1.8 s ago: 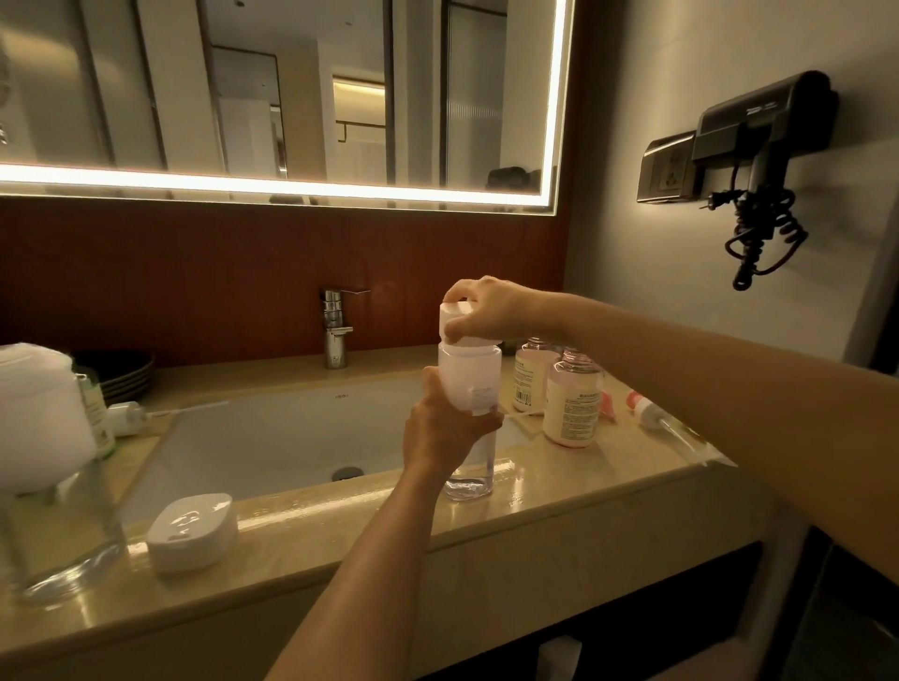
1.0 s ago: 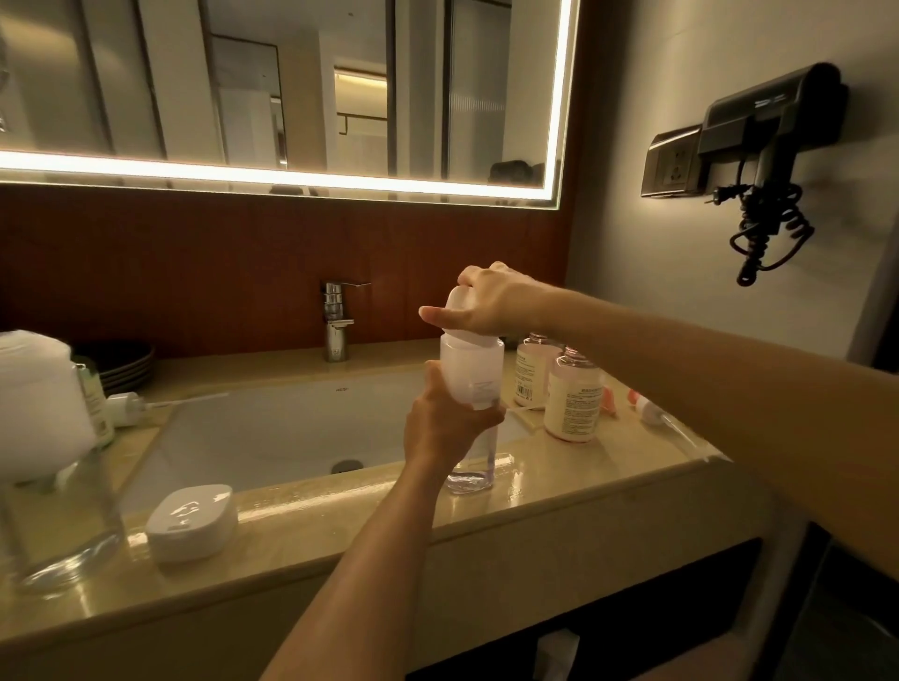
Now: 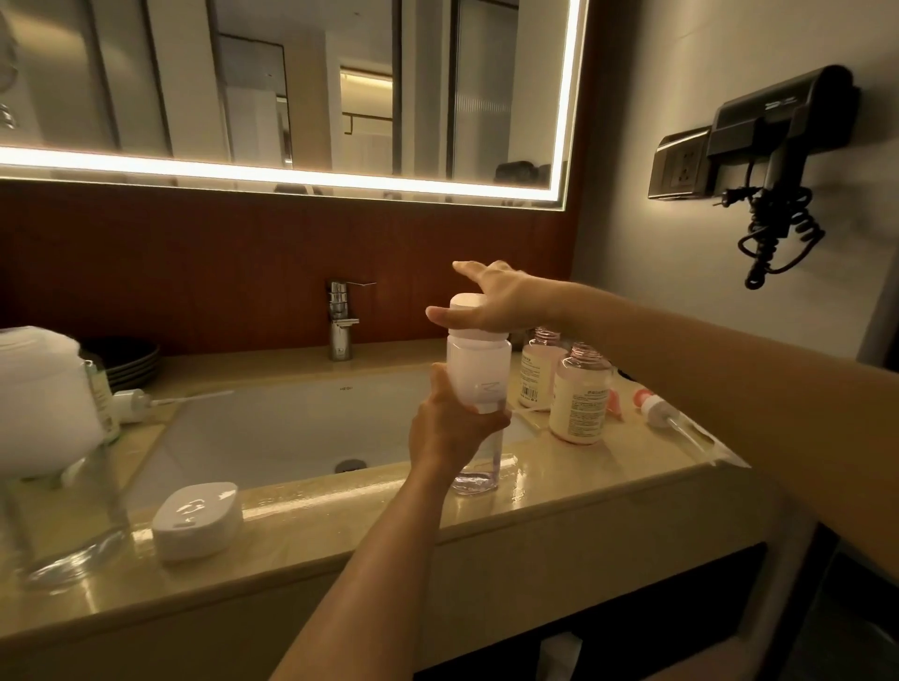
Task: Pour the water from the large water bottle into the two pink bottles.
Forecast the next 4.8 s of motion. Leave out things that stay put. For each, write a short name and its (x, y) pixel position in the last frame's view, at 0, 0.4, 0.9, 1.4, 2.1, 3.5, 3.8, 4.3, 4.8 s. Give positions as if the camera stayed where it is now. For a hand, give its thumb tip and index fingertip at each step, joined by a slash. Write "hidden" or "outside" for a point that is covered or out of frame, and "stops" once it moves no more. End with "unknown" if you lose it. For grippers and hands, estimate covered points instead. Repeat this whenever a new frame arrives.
large clear water bottle: (478, 403) (478, 403) (478, 403) (478, 403) (477, 403) (477, 393) (476, 393) (419, 353) (376, 376)
white bottle cap: (476, 312) (475, 314) (474, 315) (476, 315) (475, 312) (576, 454) stops
pink bottle with label: (580, 395) (580, 395) (580, 395) (580, 395) (580, 395) (580, 395) (574, 390) (493, 385) (464, 420)
left hand: (508, 407)/(455, 368) (508, 409)/(454, 371) (508, 409)/(454, 372) (507, 411)/(453, 373) (505, 412)/(454, 376) (508, 398)/(453, 370) (507, 399)/(453, 368) (452, 373)/(399, 338) (400, 406)/(368, 355)
right hand: (428, 315)/(453, 264) (440, 328)/(441, 277) (433, 316)/(450, 267) (434, 313)/(450, 277) (441, 324)/(460, 293) (552, 391)/(618, 360) (541, 395)/(590, 351) (454, 391)/(504, 341) (427, 421)/(477, 375)

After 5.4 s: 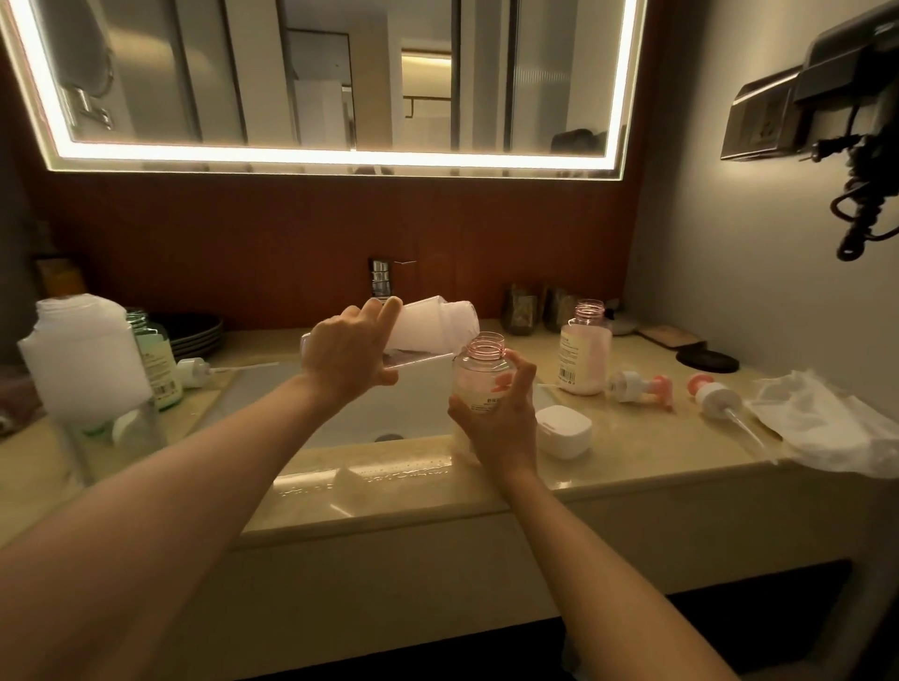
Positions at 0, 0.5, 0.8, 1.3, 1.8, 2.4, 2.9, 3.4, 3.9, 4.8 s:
large clear water bottle: (392, 336) (389, 326) (387, 321) (388, 328) (390, 337) (389, 327) (389, 320) (397, 345) (409, 355) (408, 332)
white bottle cap: (563, 431) (563, 431) (563, 431) (563, 431) (563, 431) (563, 431) (563, 431) (563, 431) (577, 417) (612, 408)
left hand: (389, 385)/(383, 318) (380, 381)/(385, 306) (378, 383)/(388, 304) (380, 379)/(387, 307) (385, 386)/(385, 316) (380, 377)/(387, 306) (374, 376)/(390, 298) (405, 379)/(392, 316) (424, 389)/(397, 332) (411, 371)/(403, 312)
right hand: (447, 395)/(504, 351) (447, 398)/(504, 352) (447, 398)/(502, 353) (450, 394)/(511, 353) (452, 395)/(508, 352) (451, 396)/(506, 352) (452, 397)/(507, 355) (442, 391)/(506, 341) (563, 406)/(576, 376) (453, 358)/(491, 339)

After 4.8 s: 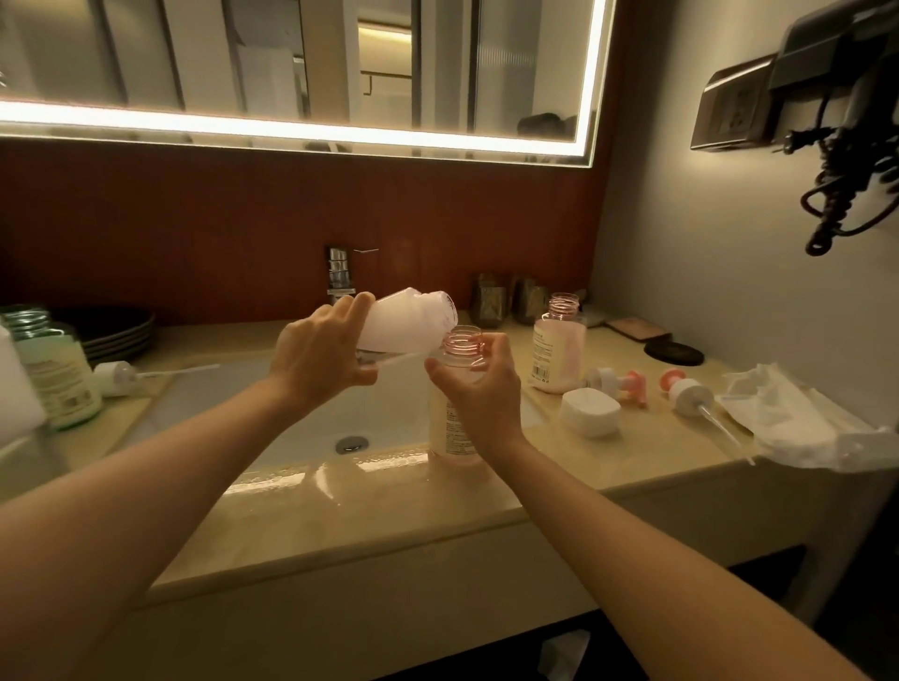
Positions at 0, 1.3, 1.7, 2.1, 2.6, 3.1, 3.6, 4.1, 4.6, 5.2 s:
large clear water bottle: (371, 331) (367, 312) (368, 313) (368, 312) stops
left hand: (375, 374)/(364, 309) (349, 364)/(366, 286) (347, 361)/(368, 283) (347, 352)/(368, 280) (344, 354)/(368, 278) (344, 351)/(369, 276) (346, 342)/(370, 274) (349, 339)/(371, 274) (347, 334)/(371, 271) (351, 330)/(370, 270)

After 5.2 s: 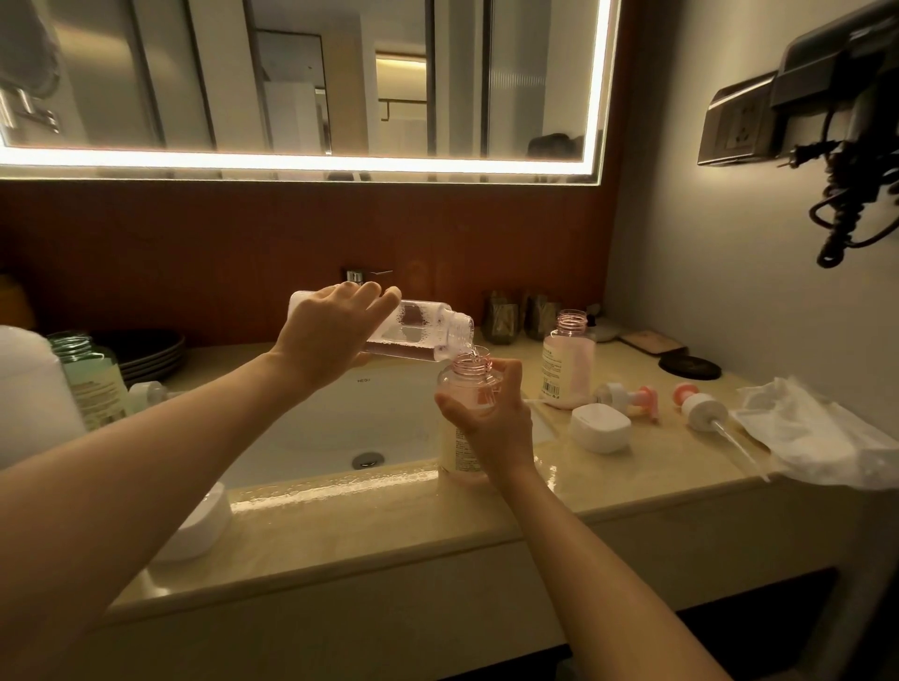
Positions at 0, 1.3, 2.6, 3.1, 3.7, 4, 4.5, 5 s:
large clear water bottle: (381, 326) (449, 364) (460, 361) (428, 362) (393, 374) (398, 359) (395, 339) (394, 332)
pink bottle with label: (469, 417) (594, 398) (622, 372) stops
pink bottle with label: (569, 359) (569, 359) (557, 343) (526, 372) (483, 411) stops
left hand: (364, 349)/(381, 292) (470, 391)/(432, 347) (478, 381)/(445, 346) (445, 387)/(414, 346) (405, 404)/(382, 347) (395, 404)/(387, 339) (384, 381)/(392, 312) (382, 376)/(396, 306)
right hand: (434, 395)/(486, 361) (565, 383)/(614, 355) (529, 336)/(590, 311) (500, 365)/(543, 333) (453, 399)/(503, 364) (449, 406)/(502, 365) stops

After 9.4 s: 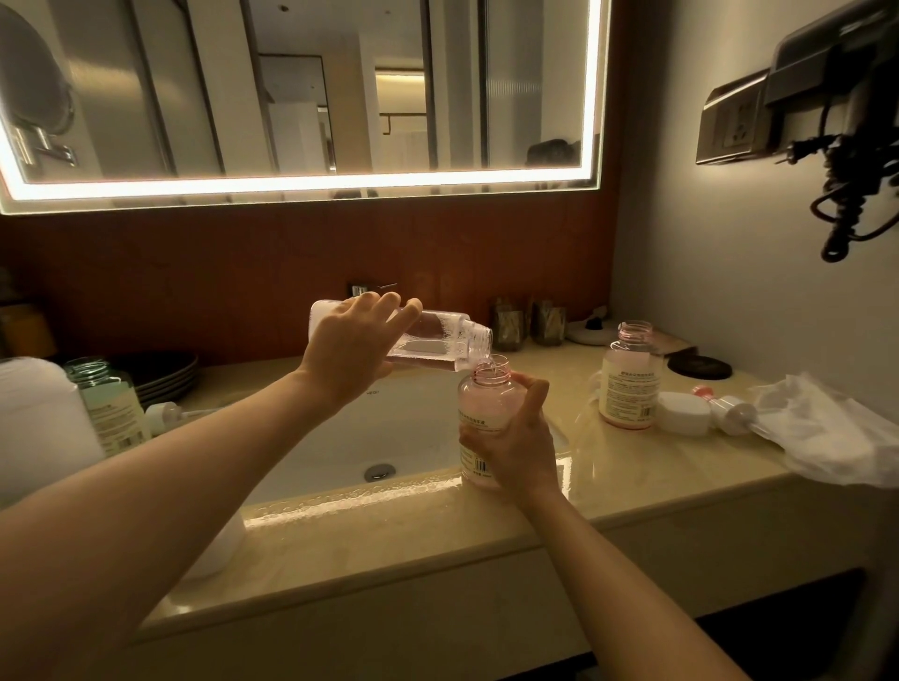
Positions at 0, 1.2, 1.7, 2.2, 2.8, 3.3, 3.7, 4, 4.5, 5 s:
large clear water bottle: (400, 333) (401, 329) (401, 327) (402, 325) (402, 321) (404, 313) (406, 309) (409, 305) (412, 296) (405, 335)
left hand: (385, 372)/(403, 307) (375, 351)/(405, 303) (380, 343)/(407, 300) (381, 337)/(409, 298) (375, 335)/(410, 296) (374, 328)/(414, 290) (375, 328)/(418, 286) (377, 330)/(421, 285) (383, 326)/(431, 282) (389, 361)/(411, 304)

